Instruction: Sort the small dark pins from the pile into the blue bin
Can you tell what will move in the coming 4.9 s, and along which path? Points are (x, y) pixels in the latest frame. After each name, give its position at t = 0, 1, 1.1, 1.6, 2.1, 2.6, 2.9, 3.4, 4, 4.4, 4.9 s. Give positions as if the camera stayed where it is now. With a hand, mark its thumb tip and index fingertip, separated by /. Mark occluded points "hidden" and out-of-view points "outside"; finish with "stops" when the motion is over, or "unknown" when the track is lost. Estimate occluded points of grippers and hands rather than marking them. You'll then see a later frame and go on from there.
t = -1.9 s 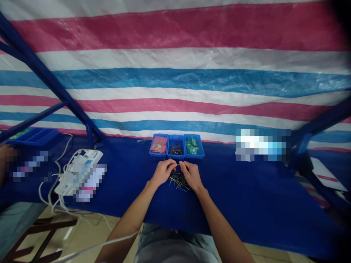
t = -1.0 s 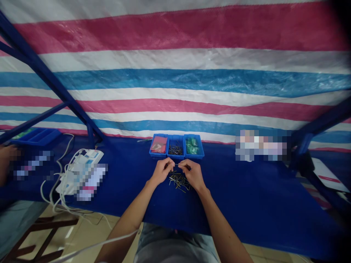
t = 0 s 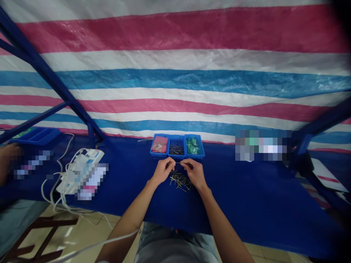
right hand: (182, 163)/(181, 163) (178, 169)/(175, 171) (177, 170)/(175, 171) (179, 167)/(177, 169) (181, 164)/(179, 165) (181, 165)/(177, 166) (181, 165)/(177, 167) (180, 165)/(177, 165) (180, 165)/(177, 164) (181, 165)/(177, 165) (181, 165)/(178, 168)

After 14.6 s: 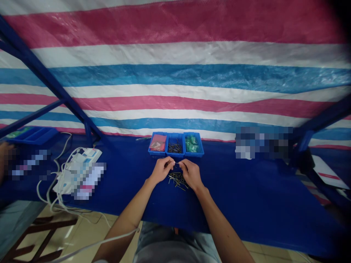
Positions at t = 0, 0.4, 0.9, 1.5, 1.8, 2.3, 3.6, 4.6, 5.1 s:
small dark pin: (177, 163) (177, 163) (176, 163) (180, 152) hidden hidden hidden hidden hidden
left hand: (175, 162)/(174, 167) (175, 161)/(174, 167) (174, 161)/(173, 167) (170, 158)/(170, 162) (167, 155)/(166, 163) (167, 154)/(168, 155) (175, 161)/(174, 165) stops
right hand: (181, 162)/(180, 168) (180, 162)/(178, 166) (181, 163)/(178, 165) (183, 154)/(181, 153) (182, 144)/(181, 144) (173, 163)/(173, 165) (180, 162)/(179, 162) (178, 163)/(175, 164) (177, 163)/(174, 164)

